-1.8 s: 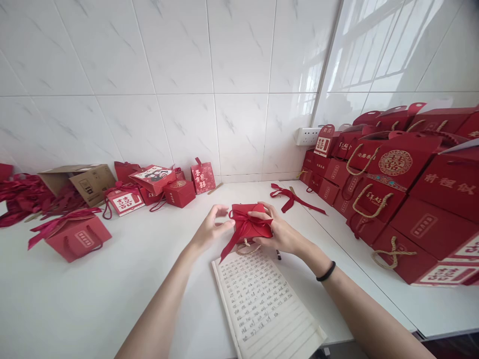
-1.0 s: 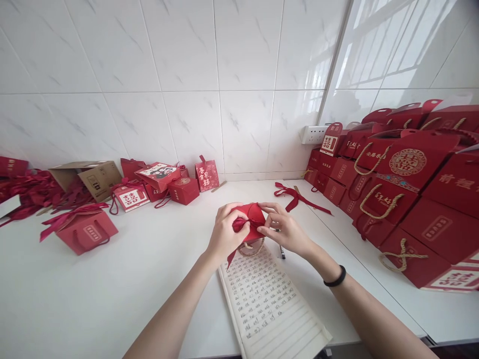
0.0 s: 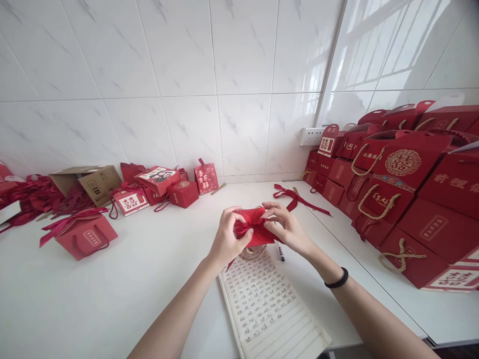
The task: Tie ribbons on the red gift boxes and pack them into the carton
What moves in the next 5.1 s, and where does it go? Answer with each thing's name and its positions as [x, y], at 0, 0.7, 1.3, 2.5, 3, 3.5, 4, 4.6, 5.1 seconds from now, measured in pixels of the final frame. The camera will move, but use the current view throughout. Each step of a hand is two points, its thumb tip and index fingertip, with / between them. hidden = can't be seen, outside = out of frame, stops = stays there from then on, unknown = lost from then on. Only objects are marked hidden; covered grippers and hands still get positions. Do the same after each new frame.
left hand: [247, 229]/[244, 225] [248, 229]/[246, 226] [250, 231]/[247, 229] [246, 229]/[245, 226] [238, 223]/[240, 227] [238, 227]/[240, 229] [238, 230]/[241, 230] [244, 225]/[242, 231] [242, 222]/[244, 220]

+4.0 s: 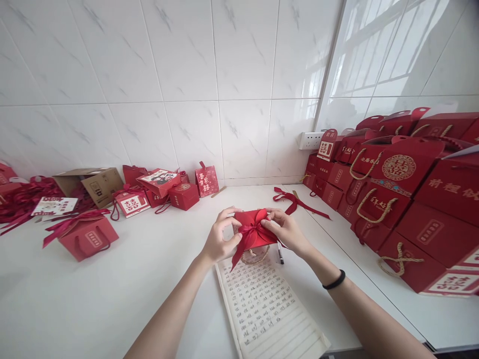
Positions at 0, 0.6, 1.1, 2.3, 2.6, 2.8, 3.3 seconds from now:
left hand: [238, 232]/[241, 232] [244, 228]/[242, 233] [241, 225]/[244, 222] [243, 227]/[236, 234] [239, 220]/[234, 231] [238, 221]/[233, 232] [242, 225]/[233, 218]

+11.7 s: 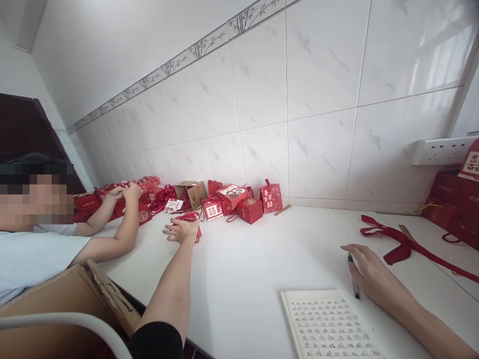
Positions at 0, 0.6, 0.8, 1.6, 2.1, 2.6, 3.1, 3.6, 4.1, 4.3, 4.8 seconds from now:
red gift box with satin bow and red cord handles: [192, 227] [279, 215] [316, 241] [315, 253] [320, 244] [328, 249] [327, 249] [332, 252] [329, 253] [334, 253] [330, 254]
left hand: [198, 219]/[176, 216] [288, 231]/[253, 210] [329, 266]/[294, 227] [301, 236]/[307, 248] [311, 248]/[306, 258] [319, 262]/[310, 269] [316, 250]/[309, 260] [317, 251]/[309, 260] [315, 251]/[308, 260] [315, 253]/[308, 261] [307, 250]/[300, 257]
right hand: [351, 263]/[341, 251] [339, 258]/[329, 249] [362, 247]/[341, 233] [343, 251]/[344, 257] [343, 254]/[354, 247] [339, 256]/[352, 240] [335, 267]/[342, 238] [334, 274]/[339, 235] [337, 274]/[332, 246] stops

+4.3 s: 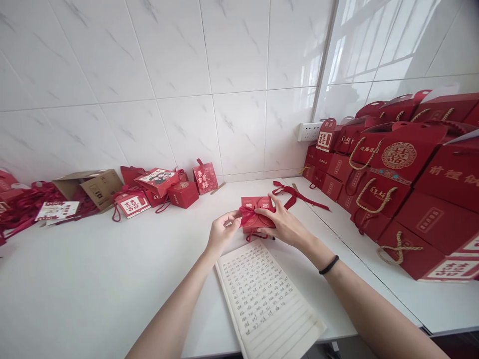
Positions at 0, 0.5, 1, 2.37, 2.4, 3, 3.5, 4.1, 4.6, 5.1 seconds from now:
red gift box with satin bow and red cord handles: [257, 215] [254, 218] [250, 222] [247, 225] [247, 225] [249, 224] [246, 221] [249, 221] stops
left hand: [239, 220]/[234, 229] [234, 219]/[228, 228] [242, 221]/[240, 214] [245, 225]/[244, 226] [245, 226]/[244, 226] [246, 225]/[246, 225] [239, 219]/[235, 220] [234, 215]/[234, 215] [234, 215]/[232, 222] [236, 221]/[231, 226]
right hand: [256, 230]/[253, 210] [255, 229]/[253, 210] [253, 237]/[247, 213] [265, 208]/[266, 215] [265, 208]/[266, 215] [266, 206]/[272, 215] [258, 214]/[267, 227] [259, 216]/[268, 226] [261, 218]/[270, 227] [261, 219]/[272, 228]

